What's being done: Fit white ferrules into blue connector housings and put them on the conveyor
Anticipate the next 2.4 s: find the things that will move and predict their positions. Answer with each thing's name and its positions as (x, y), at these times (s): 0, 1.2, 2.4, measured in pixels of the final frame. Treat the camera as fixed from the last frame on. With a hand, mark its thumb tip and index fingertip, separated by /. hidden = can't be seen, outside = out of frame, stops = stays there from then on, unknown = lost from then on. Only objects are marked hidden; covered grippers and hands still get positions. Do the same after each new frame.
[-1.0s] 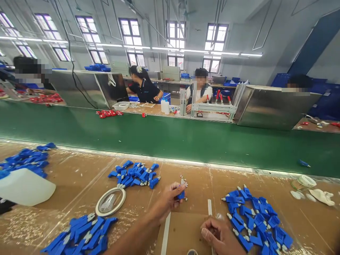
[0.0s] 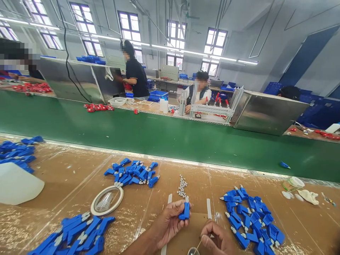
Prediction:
blue connector housing: (185, 211) (190, 219) (174, 194)
left hand: (187, 206)/(188, 207) (192, 209)/(193, 223) (175, 188)/(175, 190)

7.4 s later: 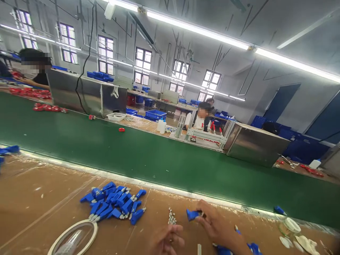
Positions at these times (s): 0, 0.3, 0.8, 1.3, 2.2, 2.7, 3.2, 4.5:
blue connector housing: (193, 215) outside outside outside outside outside outside (156, 222)
right hand: (197, 216)/(193, 215) outside outside outside unknown

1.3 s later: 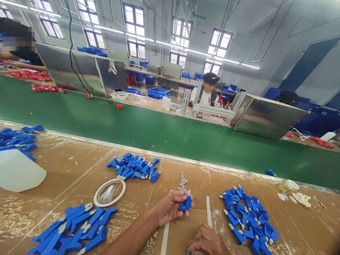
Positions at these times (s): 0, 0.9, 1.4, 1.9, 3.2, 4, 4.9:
blue connector housing: (186, 203) (191, 205) (194, 214) (194, 215) (173, 181) (174, 178) (187, 196)
thin wooden applicator stick: hidden hidden hidden (202, 208) (194, 242) hidden hidden
left hand: (190, 198)/(190, 199) (192, 199)/(194, 204) (196, 206)/(199, 217) (197, 206)/(197, 217) (174, 178)/(178, 178) (175, 175)/(177, 175) (187, 187)/(190, 197)

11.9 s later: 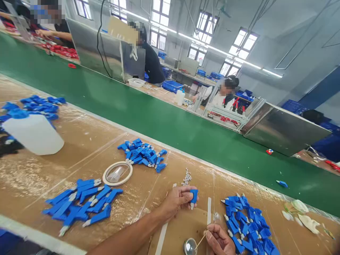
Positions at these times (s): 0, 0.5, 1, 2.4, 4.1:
blue connector housing: (193, 198) (194, 203) (195, 202) (191, 194) (185, 181)
left hand: (192, 195)/(196, 190) (195, 198)/(198, 196) (197, 199)/(200, 199) (192, 190)/(194, 189) (185, 178)/(186, 181)

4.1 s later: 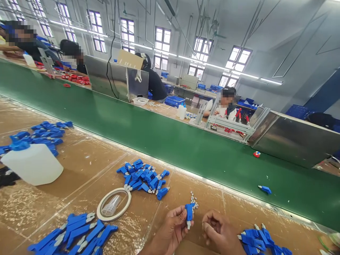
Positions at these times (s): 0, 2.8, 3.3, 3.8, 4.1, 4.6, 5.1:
blue connector housing: (189, 213) outside outside outside (201, 252) (203, 254) outside
left hand: (189, 210)/(191, 212) (203, 245)/outside (203, 247)/outside (203, 241)/(202, 252) (201, 243)/(201, 246) (201, 246)/(200, 247) (200, 246)/(198, 248)

